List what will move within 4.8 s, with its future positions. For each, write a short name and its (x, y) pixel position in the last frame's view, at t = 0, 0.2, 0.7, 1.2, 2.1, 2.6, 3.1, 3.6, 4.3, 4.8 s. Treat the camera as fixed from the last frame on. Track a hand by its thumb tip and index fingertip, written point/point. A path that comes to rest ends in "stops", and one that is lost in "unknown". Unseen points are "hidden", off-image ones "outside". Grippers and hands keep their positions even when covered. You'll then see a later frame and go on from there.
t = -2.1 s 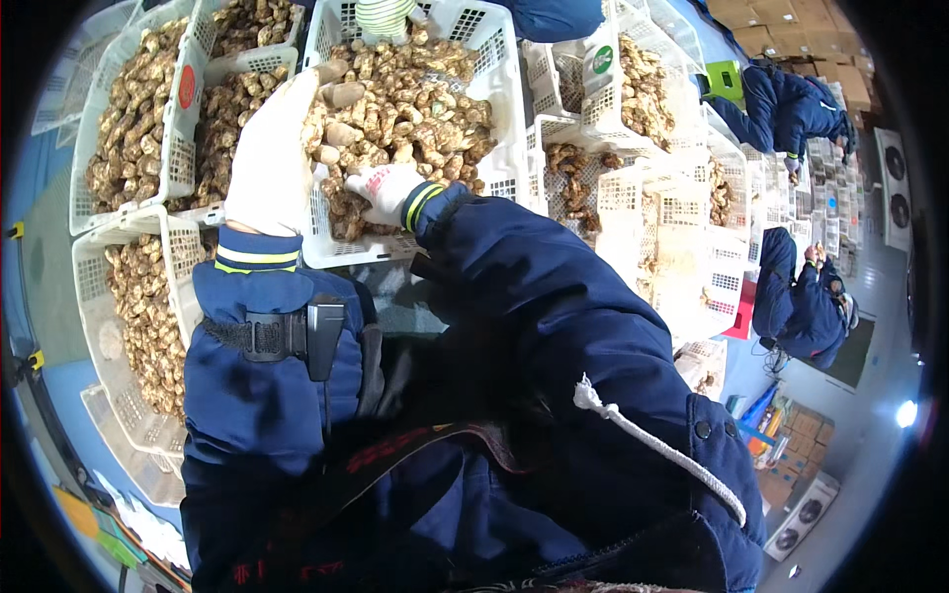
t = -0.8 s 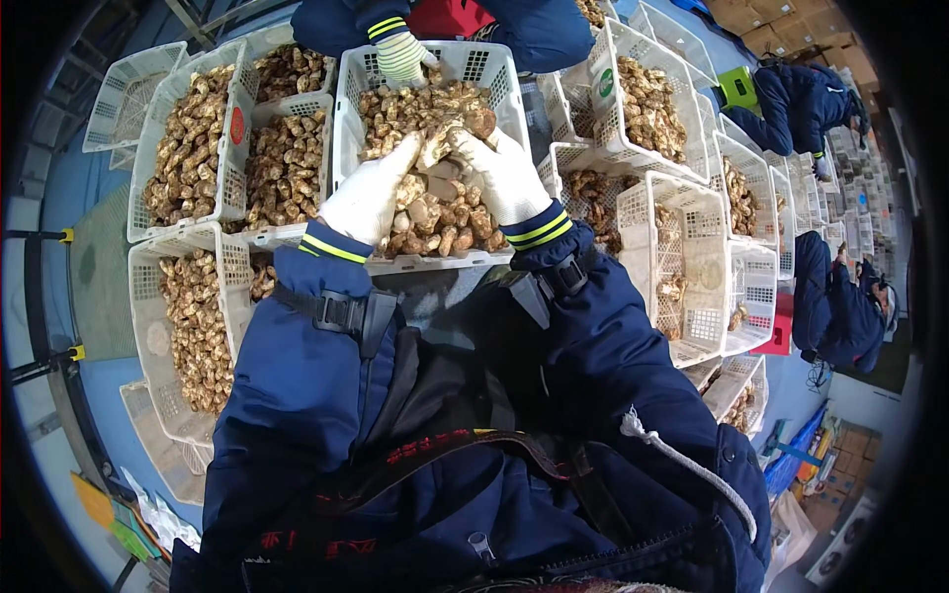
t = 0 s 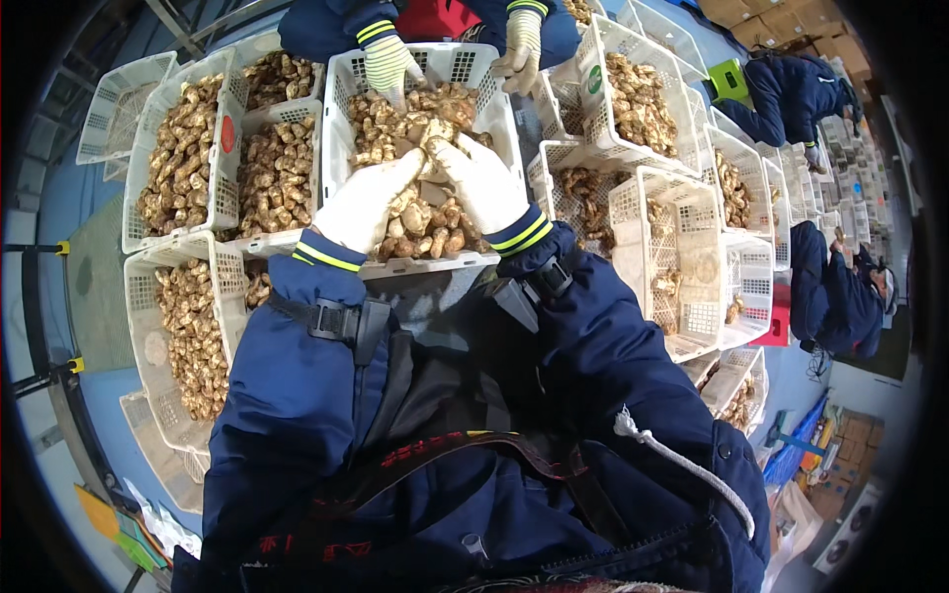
handful of brown mushrooms: (403, 197) (413, 205) (377, 182) (392, 185) (386, 189) (361, 167) (333, 155) (329, 155) (376, 152) (403, 172)
brown matsutake mushroom: (434, 138) (447, 144) (626, 317) (584, 361) hidden hidden hidden hidden hidden hidden
round-capped brown mushroom: hidden hidden hidden hidden hidden hidden hidden hidden (463, 160) (444, 125)
left hand: (415, 156)/(429, 162) (423, 167)/(431, 173) (396, 146)/(408, 155) (412, 147)/(418, 154) (399, 152)/(408, 156) (363, 125)/(385, 123) (318, 137)/(331, 115) (321, 145)/(326, 112) (369, 122)/(414, 130) (417, 143)/(421, 140)
right hand: (441, 143)/(422, 146) (455, 158)/(449, 136) (621, 313)/(614, 316) (586, 354)/(591, 346) (593, 321)/(595, 313) (601, 199)/(590, 174) (423, 228)/(422, 215) (381, 216)/(387, 208) (468, 152)/(454, 138) (442, 138)/(446, 90)

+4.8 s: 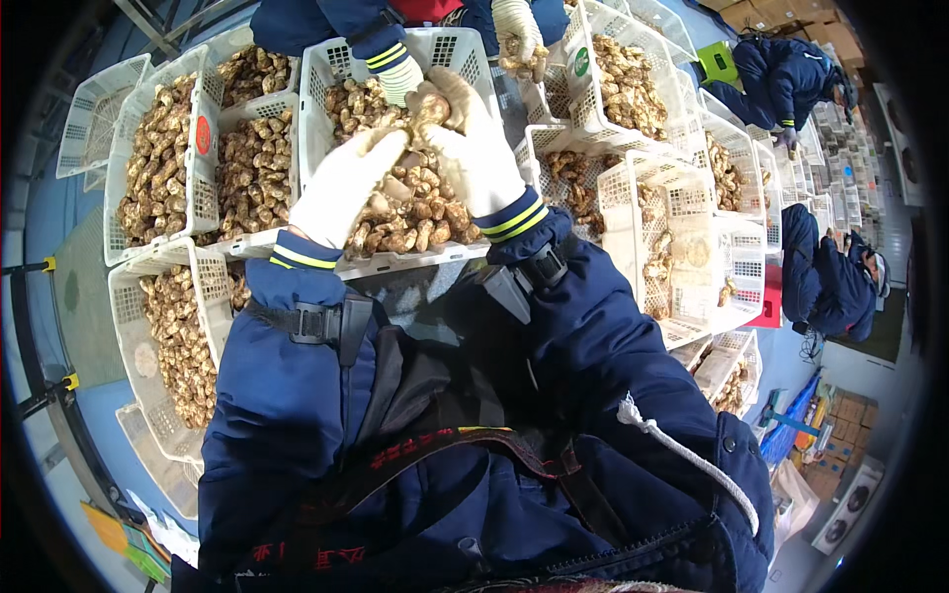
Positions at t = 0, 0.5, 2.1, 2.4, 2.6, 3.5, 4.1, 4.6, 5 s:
handful of brown mushrooms: (384, 166) (363, 189) (362, 175) (366, 175) (368, 175) (387, 186) (229, 325) (228, 376) (216, 350)
round-capped brown mushroom: (426, 116) (384, 134) hidden hidden hidden hidden hidden hidden hidden
long pale mushroom: hidden hidden hidden (401, 175) (410, 177) (422, 130) (211, 255) (207, 313) (281, 444)
left hand: (397, 135)/(403, 131) (363, 144)/(387, 140) (360, 137)/(384, 130) (347, 154)/(354, 134) (386, 177)/(379, 164) (390, 142)/(417, 149) (202, 298)/(222, 267) (205, 344)/(216, 321) (279, 454)/(284, 452)
right hand: (424, 130)/(427, 79) (386, 161)/(394, 84) (393, 221)/(383, 209) (406, 198)/(401, 171) (417, 191)/(406, 151) (434, 141)/(425, 121) (411, 139)/(385, 129) (389, 154)/(369, 146) (413, 132)/(396, 124)

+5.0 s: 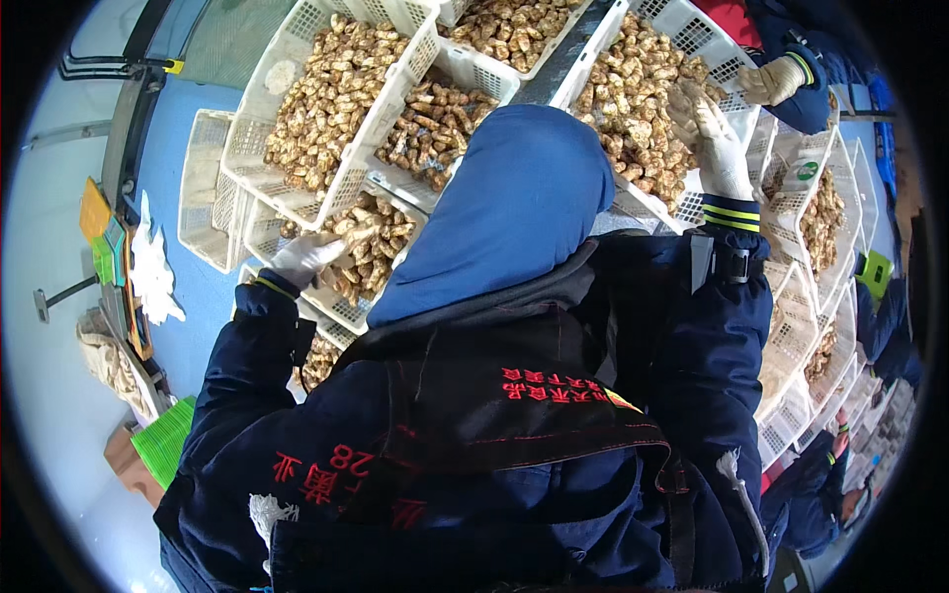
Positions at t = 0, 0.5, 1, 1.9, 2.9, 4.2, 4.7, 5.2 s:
handful of brown mushrooms: (439, 84) (493, 29) (600, 34) (620, 66) (663, 95) hidden hidden (631, 54)
pale-stemmed mushroom: hidden hidden hidden (677, 110) (691, 122) (749, 307) (811, 286) hidden
left hand: (345, 241)/(346, 243) outside (609, 7)/(628, 10) (644, 46)/(657, 40) (686, 120)/(690, 96) (666, 72)/(670, 65) (685, 80)/(687, 77) (650, 23)/(659, 23)
right hand: (699, 102)/(683, 86) (695, 145)/(701, 133) (629, 159)/(634, 121) (675, 126)/(693, 110) (702, 127)/(685, 110) (741, 317)/(769, 303) (808, 293)/(811, 287) (642, 144)/(642, 126)

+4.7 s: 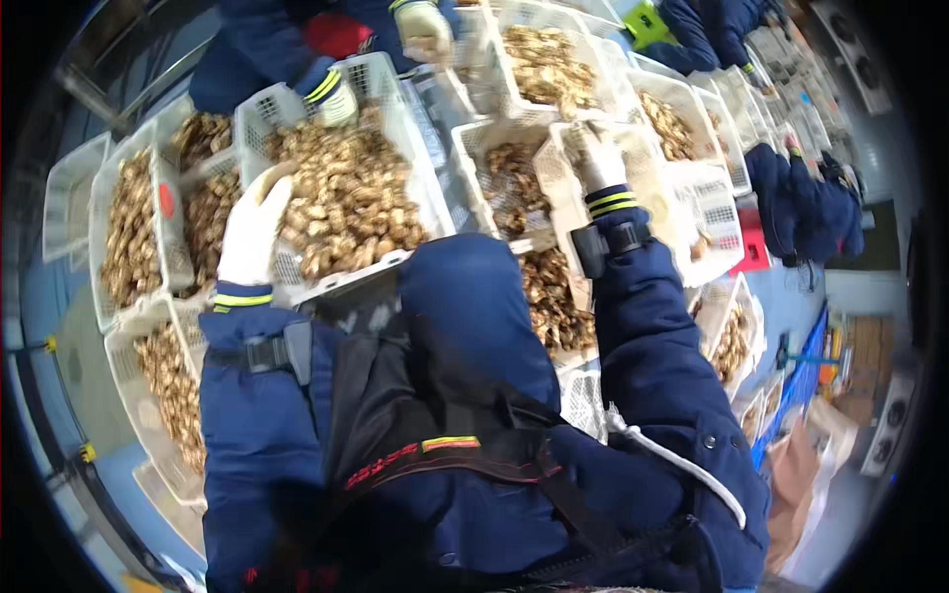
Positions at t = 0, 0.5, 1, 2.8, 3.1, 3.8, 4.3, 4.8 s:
handful of brown mushrooms: hidden (248, 210) (234, 216) (282, 218) (300, 178) (279, 221) (147, 238) (220, 212)
brown matsutake mushroom: hidden hidden hidden (306, 186) (332, 148) (289, 192) hidden hidden
left hand: (285, 180)/(294, 165) (231, 179)/(243, 161) (216, 187)/(230, 169) (277, 176)/(291, 167) (309, 167)/(319, 160) (272, 193)/(285, 186) (137, 216)/(136, 210) (202, 193)/(207, 181)
right hand: (575, 127)/(576, 118) (347, 222)/(338, 207) (338, 237)/(334, 221) (316, 180)/(315, 191) (346, 163)/(344, 158) (317, 201)/(316, 141) (332, 214)/(322, 182) (367, 216)/(362, 199)

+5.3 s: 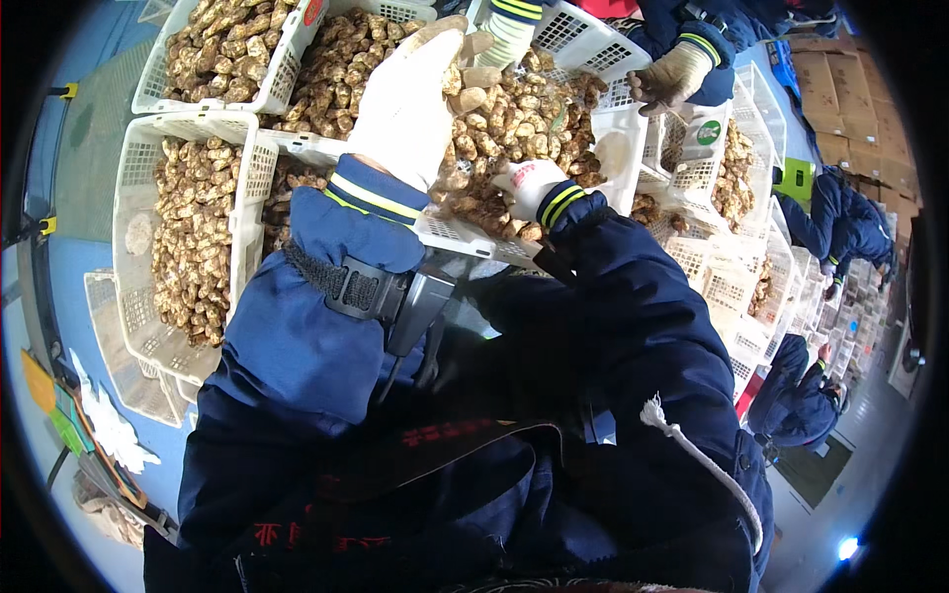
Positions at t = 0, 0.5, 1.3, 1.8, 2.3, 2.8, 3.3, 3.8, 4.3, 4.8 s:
handful of brown mushrooms: (452, 82) (471, 85) (523, 135) (551, 166) (570, 177) (544, 152) (556, 145) (568, 137) hidden hidden
brown matsutake mushroom: hidden hidden (602, 171) (596, 138) (611, 147) (583, 145) (600, 152) hidden hidden hidden
left hand: (446, 74)/(469, 32) (470, 55)/(484, 33) (570, 135)/(573, 110) (590, 130)/(593, 145) (603, 126)/(606, 135) (579, 136)/(575, 112) (577, 136)/(578, 106) (592, 152)/(589, 122) (553, 313)/(546, 292) (510, 179)/(506, 163)
right hand: (511, 202)/(499, 184) (460, 208)/(462, 194) (608, 160)/(599, 137) (631, 149)/(621, 113) (619, 149)/(600, 129) (578, 171)/(596, 136) (596, 175)/(615, 140) (714, 267)/(717, 245) (562, 165)/(561, 129) (513, 198)/(494, 183)

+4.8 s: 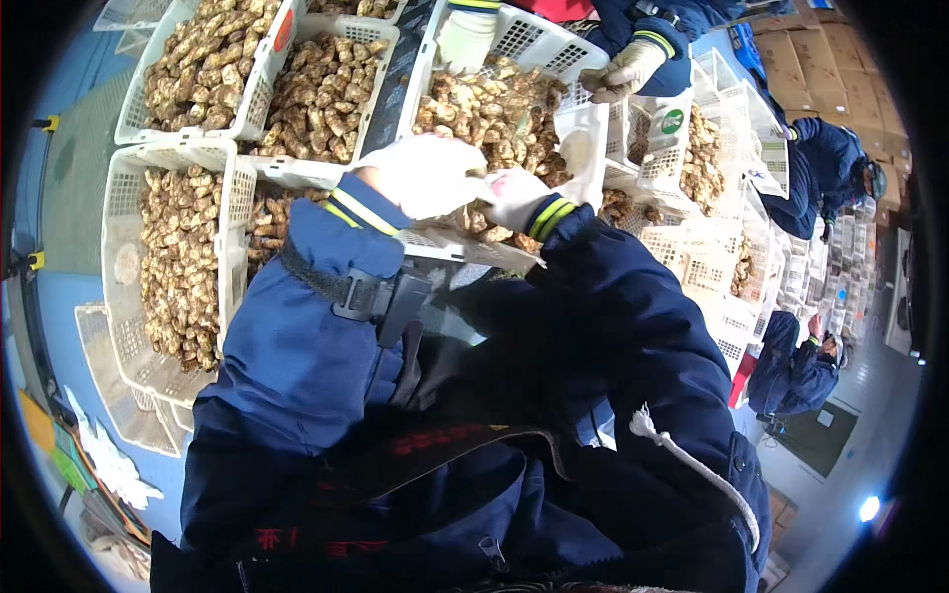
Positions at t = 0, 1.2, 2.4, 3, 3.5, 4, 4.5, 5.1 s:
left hand: (471, 181)/(468, 167) (531, 160)/(520, 134) (539, 309)/(525, 284) (529, 168)/(518, 160) (512, 114)/(499, 108) (508, 119)/(498, 107) (513, 111)/(503, 105) (523, 179)/(512, 148)
right hand: (481, 201)/(461, 189) (563, 163)/(553, 144) (454, 159)/(450, 146) (499, 215)/(482, 183) (512, 172)/(512, 158) (464, 204)/(486, 193) (464, 216)/(474, 194) (536, 196)/(556, 167)

